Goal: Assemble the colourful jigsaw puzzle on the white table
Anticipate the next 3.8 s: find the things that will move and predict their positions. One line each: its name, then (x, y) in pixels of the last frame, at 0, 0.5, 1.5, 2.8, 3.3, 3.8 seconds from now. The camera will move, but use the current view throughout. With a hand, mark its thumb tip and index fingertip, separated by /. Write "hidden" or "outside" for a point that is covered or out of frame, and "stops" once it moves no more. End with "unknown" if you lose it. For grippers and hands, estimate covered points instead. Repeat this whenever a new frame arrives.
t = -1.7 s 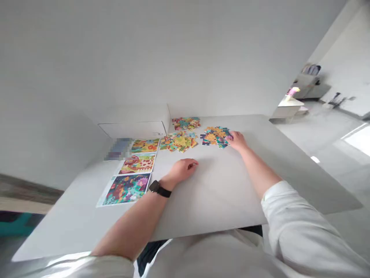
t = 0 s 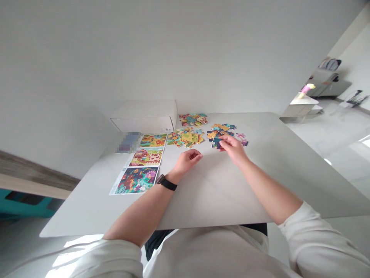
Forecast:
dark teal corner puzzle piece: (219, 141) (208, 153) (206, 154) (224, 149) stops
right hand: (218, 141)/(218, 139) (209, 152)/(208, 150) (210, 158)/(206, 153) (227, 152)/(223, 150) (233, 144)/(231, 141) (249, 144)/(247, 139)

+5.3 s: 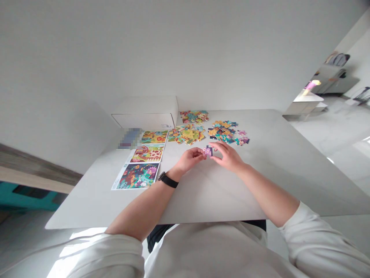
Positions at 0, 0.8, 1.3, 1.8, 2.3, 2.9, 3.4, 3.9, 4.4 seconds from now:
pink flower puzzle piece: (209, 151) (207, 152) (207, 152) (209, 153) (231, 152) (228, 154) stops
left hand: (208, 157)/(204, 155) (206, 152)/(203, 153) (205, 150)/(202, 153) (207, 158)/(204, 148) (207, 162)/(210, 154) (223, 161)/(225, 152) (222, 163)/(225, 153) stops
right hand: (212, 156)/(207, 144) (208, 155)/(208, 151) (210, 156)/(208, 151) (212, 157)/(208, 151) (233, 155)/(229, 151) (231, 157)/(225, 155) stops

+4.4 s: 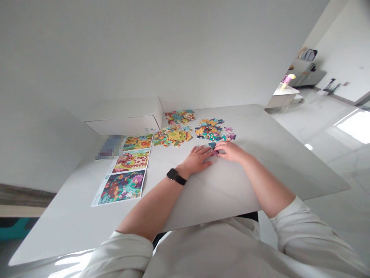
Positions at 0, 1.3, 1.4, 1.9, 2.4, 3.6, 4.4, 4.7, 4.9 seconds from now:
purple and pink edge puzzle piece: hidden (236, 136) (238, 135) (212, 137) (193, 145) (193, 148) (201, 153) stops
left hand: (212, 163)/(215, 153) (204, 150)/(206, 145) (204, 150)/(206, 145) (207, 144)/(204, 141) (192, 146)/(187, 148) (190, 150)/(186, 149) (200, 157)/(197, 162) (198, 154)/(195, 159) (198, 154)/(195, 159)
right hand: (217, 154)/(213, 153) (234, 138)/(234, 134) (237, 137)/(238, 133) (214, 141)/(213, 132) (204, 153)/(198, 144) (217, 141)/(214, 138) (202, 153)/(206, 156) (204, 151)/(204, 140) (204, 156)/(201, 149)

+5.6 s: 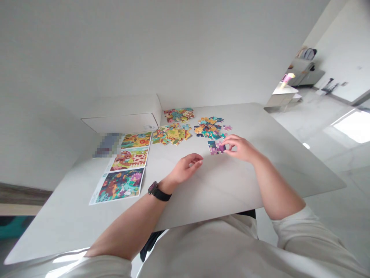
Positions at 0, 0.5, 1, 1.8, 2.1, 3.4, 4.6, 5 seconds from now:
purple and pink edge puzzle piece: (221, 148) (217, 158) (217, 158) (216, 159) (216, 159) (216, 159) (216, 159) hidden
turquoise and pink puzzle piece: hidden hidden hidden hidden hidden (217, 135) (198, 147) (196, 151)
left hand: (203, 161)/(202, 161) (203, 168)/(208, 164) (215, 181)/(220, 167) (215, 181)/(218, 168) (197, 158)/(203, 157) (191, 158)/(194, 153) (193, 151)/(193, 150) (193, 151)/(189, 155)
right hand: (225, 151)/(221, 147) (221, 160)/(216, 158) (221, 160)/(215, 158) (219, 160)/(213, 157) (217, 158)/(212, 155) (215, 137)/(214, 133) (201, 148)/(203, 146) (200, 150)/(200, 147)

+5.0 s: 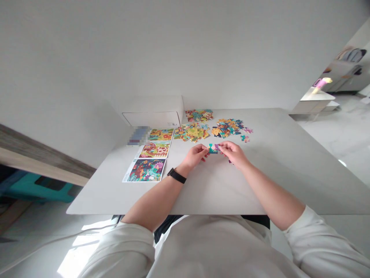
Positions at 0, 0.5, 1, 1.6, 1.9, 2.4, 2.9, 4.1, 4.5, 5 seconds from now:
turquoise and pink puzzle piece: (213, 149) (213, 147) (213, 148) (214, 150) (213, 151) (213, 153) (211, 169) stops
left hand: (212, 148)/(206, 152) (211, 148)/(207, 153) (211, 148)/(207, 150) (212, 149)/(209, 151) (212, 157)/(210, 146) (212, 158)/(213, 151) (210, 173)/(213, 168) (209, 173)/(212, 168) (192, 148)/(192, 142) (188, 141)/(186, 132)
right hand: (218, 148)/(218, 146) (218, 149)/(218, 147) (218, 150)/(218, 148) (218, 154)/(212, 149) (217, 155)/(213, 150) (217, 157)/(212, 153) (233, 150)/(229, 150) (229, 157)/(226, 151) (228, 152)/(226, 146) (201, 145)/(202, 139)

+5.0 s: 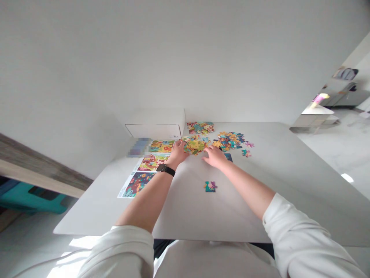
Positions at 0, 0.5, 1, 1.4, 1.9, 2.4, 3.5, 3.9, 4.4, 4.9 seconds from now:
navy blue puzzle piece: hidden hidden hidden (216, 142) (216, 142) (216, 142) (221, 147) (215, 160) (210, 160) (211, 159)
left hand: (188, 154)/(187, 144) (188, 152)/(189, 146) (189, 149)/(189, 143) (194, 145)/(194, 140) (199, 154)/(201, 150) (200, 155)/(202, 151) (201, 154)/(204, 150) (212, 159)/(210, 158) (210, 164)/(204, 165) (206, 160)/(205, 163)
right hand: (202, 158)/(203, 152) (197, 154)/(200, 149) (198, 152)/(202, 148) (217, 143)/(218, 139) (219, 147)/(218, 141) (220, 145)/(219, 140) (220, 145)/(220, 144) (215, 157)/(213, 154) (211, 165)/(212, 165) (213, 162)/(215, 166)

